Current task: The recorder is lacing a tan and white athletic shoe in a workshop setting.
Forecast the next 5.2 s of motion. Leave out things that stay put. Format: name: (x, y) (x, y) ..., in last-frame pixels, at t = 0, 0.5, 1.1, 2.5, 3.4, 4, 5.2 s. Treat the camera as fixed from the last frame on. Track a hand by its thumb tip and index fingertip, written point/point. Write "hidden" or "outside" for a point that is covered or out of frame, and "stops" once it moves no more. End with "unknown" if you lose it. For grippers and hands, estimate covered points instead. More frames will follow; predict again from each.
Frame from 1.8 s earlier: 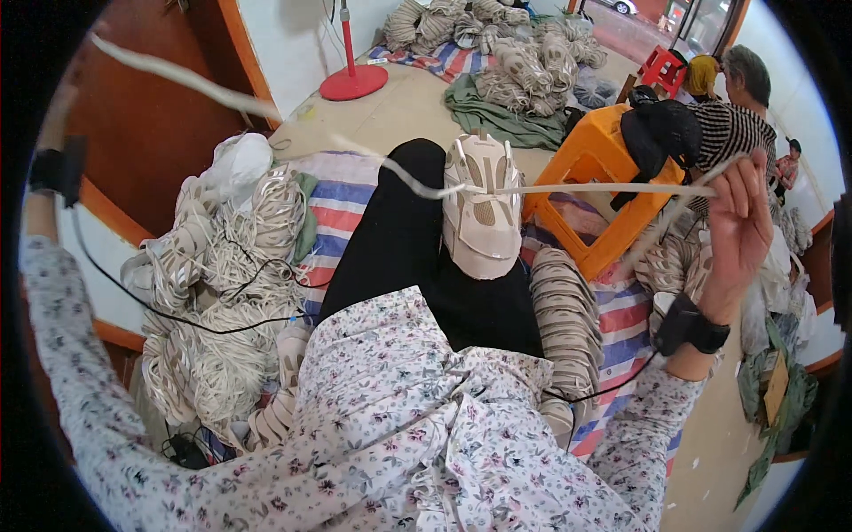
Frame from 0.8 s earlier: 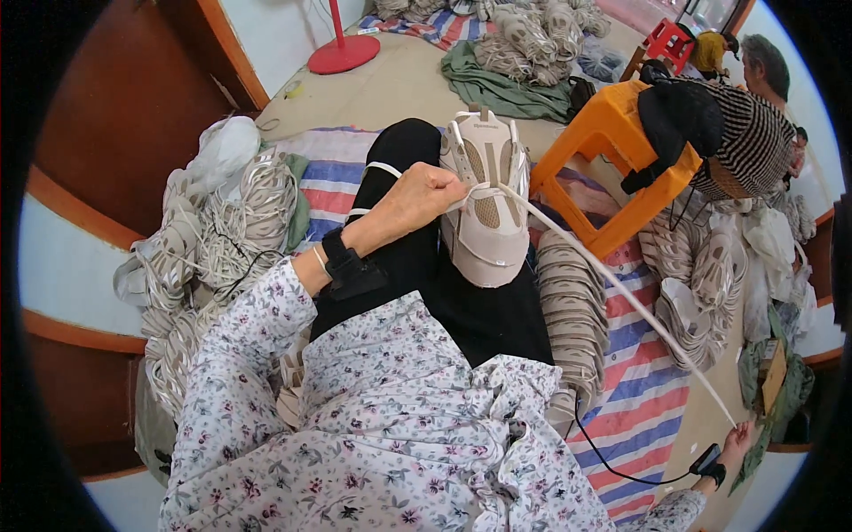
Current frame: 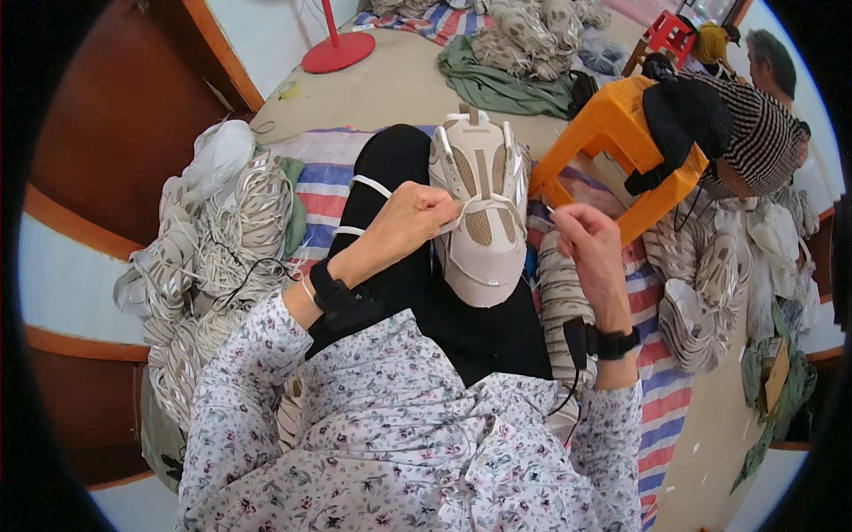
flat white shoelace: (485, 202) (488, 204) (482, 206) (469, 214) (469, 226) (481, 213) (489, 205)
left hand: (459, 206)/(443, 228) (458, 209)/(444, 221) (458, 211)/(446, 224) (454, 200)/(456, 189) (462, 235)/(449, 210) (454, 217)/(452, 207) (469, 220)/(464, 224)
right hand: (561, 215)/(558, 220) (523, 203)/(523, 210) (508, 186)/(503, 185) (485, 189)/(483, 178) (476, 209)/(474, 207) (512, 157)/(508, 156) (511, 173)/(508, 171)

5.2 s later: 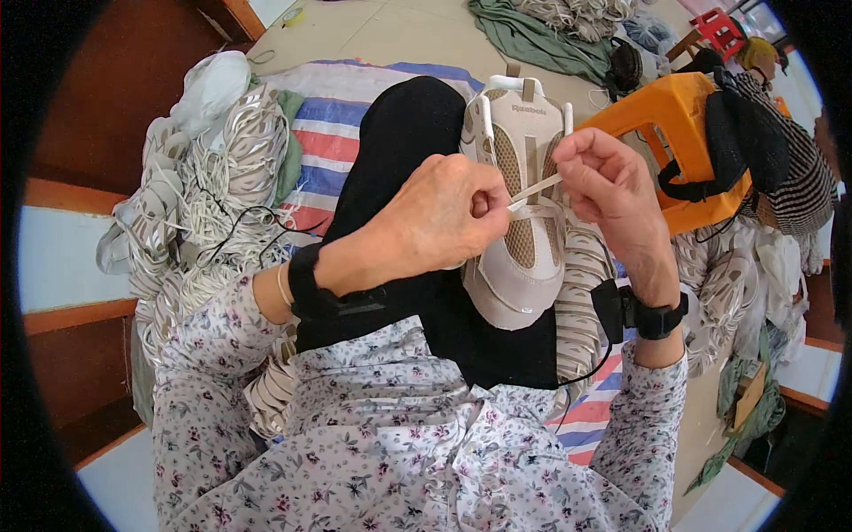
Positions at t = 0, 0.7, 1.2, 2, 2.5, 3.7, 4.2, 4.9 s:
flat white shoelace: (528, 199) (542, 203) (548, 199) (523, 192) (511, 180) (530, 185) (521, 191) (532, 186)
left hand: (501, 214)/(494, 216) (494, 182)/(518, 168) (516, 191)/(536, 182) (507, 127)/(513, 121) (467, 111)/(475, 111) (499, 133)/(513, 143) (496, 142)/(512, 146) (506, 134)/(518, 149)
right hand: (562, 167)/(559, 162) (809, 167)/(806, 168) (577, 209)/(575, 205) (559, 208)/(559, 201) (553, 186)/(557, 189) (568, 194)/(571, 196) (568, 150)/(570, 142) (579, 229)/(579, 218)

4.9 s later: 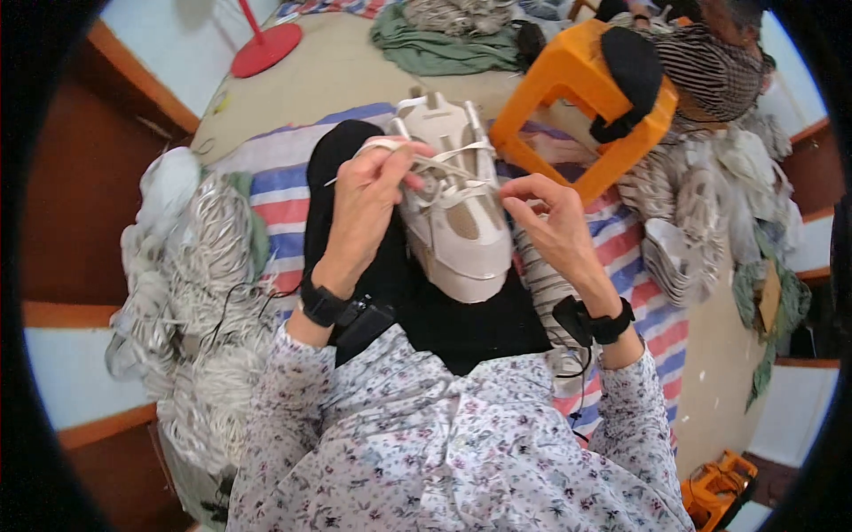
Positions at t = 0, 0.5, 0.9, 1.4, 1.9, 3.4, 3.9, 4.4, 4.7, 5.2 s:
flat white shoelace: (450, 182) (446, 180) (431, 181) (427, 171) (429, 182) (401, 186) (419, 190) (401, 185) (401, 175) (399, 175)
left hand: (407, 147)/(426, 156) (400, 150)/(417, 159) (379, 155)/(394, 161) (370, 145)/(385, 154) (375, 158)/(395, 171) (90, 300)/(94, 296) unknown
right hand: (508, 202)/(506, 193) (494, 181)/(501, 178) (466, 190)/(470, 181) (453, 180)/(460, 189) (452, 198)/(462, 220) (458, 194)/(467, 192) (442, 195)/(460, 193) (444, 189)/(462, 187) (448, 182)/(462, 181) (450, 225)/(457, 209)

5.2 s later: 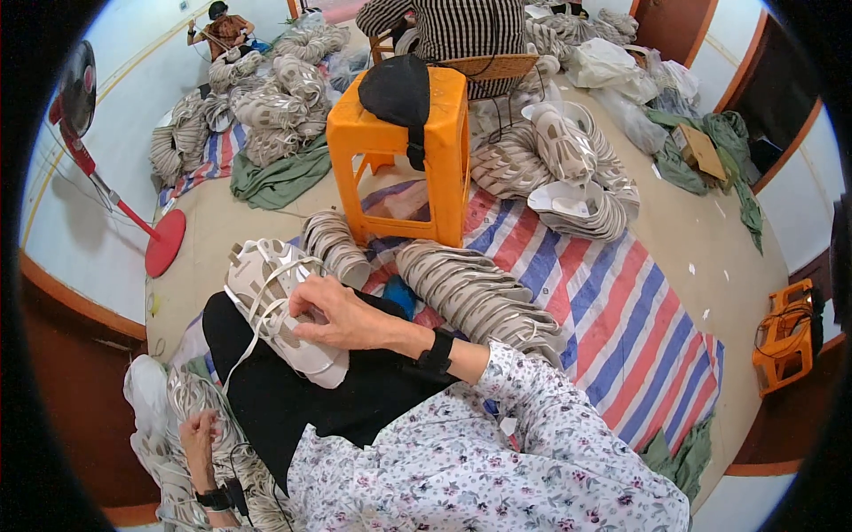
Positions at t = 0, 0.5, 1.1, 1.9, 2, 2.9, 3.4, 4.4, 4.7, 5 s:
left hand: (205, 414)/(213, 418) (209, 371)/(212, 375) (204, 374)/(203, 375) (208, 373)/(209, 375) stops

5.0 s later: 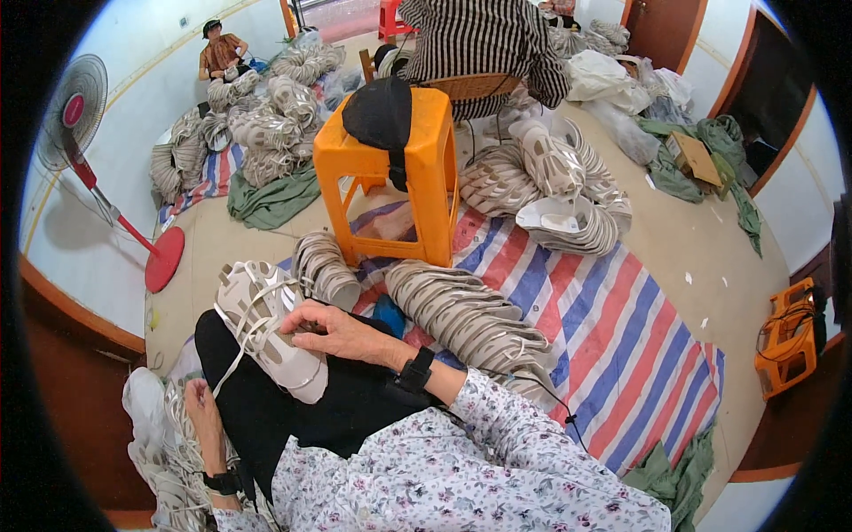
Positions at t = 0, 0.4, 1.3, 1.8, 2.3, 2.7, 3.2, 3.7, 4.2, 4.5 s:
tan and white athletic shoe: (270, 330) (271, 332) (282, 331) stops
flat white shoelace: (257, 326) (261, 330) (286, 334) (289, 339) stops
left hand: (204, 389)/(204, 386) (210, 390)/(209, 387) (227, 395)/(227, 393) (231, 397)/(229, 396) stops
right hand: (295, 342)/(288, 334) (300, 342)/(288, 333) (309, 332)/(307, 333) (308, 330)/(307, 333) (309, 334)/(308, 336) stops

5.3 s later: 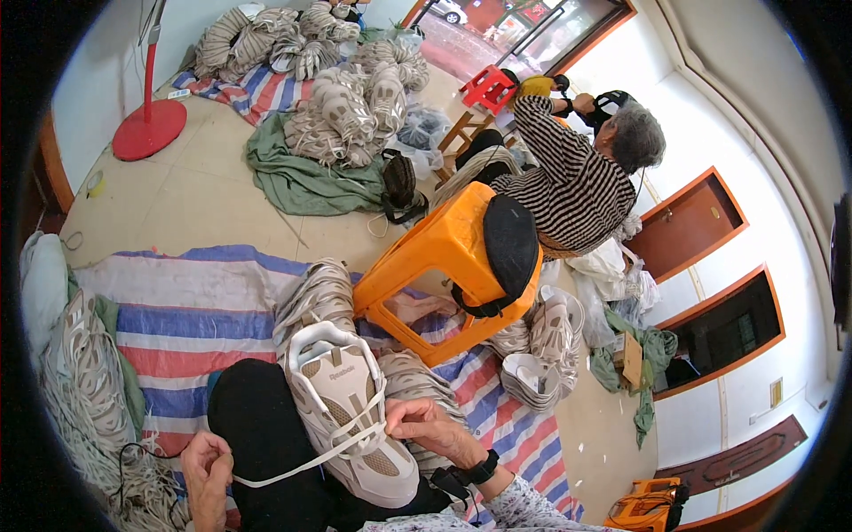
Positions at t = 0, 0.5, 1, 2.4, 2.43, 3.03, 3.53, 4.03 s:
tan and white athletic shoe: (350, 415) (362, 409) (366, 431) (360, 429) (360, 428) (365, 430) (362, 433) (348, 423)
flat white shoelace: (357, 431) (368, 425) (363, 432) (371, 431) (371, 430) (373, 423) (370, 432) (359, 414)
left hand: (226, 454)/(225, 456) (221, 435)/(224, 435) (328, 455)/(324, 447) (351, 464)/(345, 462) (351, 465)/(346, 462) (350, 370)/(333, 370) (348, 374)/(334, 382) (324, 390)/(318, 403)
right hand: (395, 430)/(390, 430) (407, 418)/(403, 417) (405, 419)/(401, 413) (427, 355)/(431, 351) (439, 343)/(444, 339) (394, 418)/(383, 410) (390, 439)/(391, 434) (590, 265)/(597, 236)

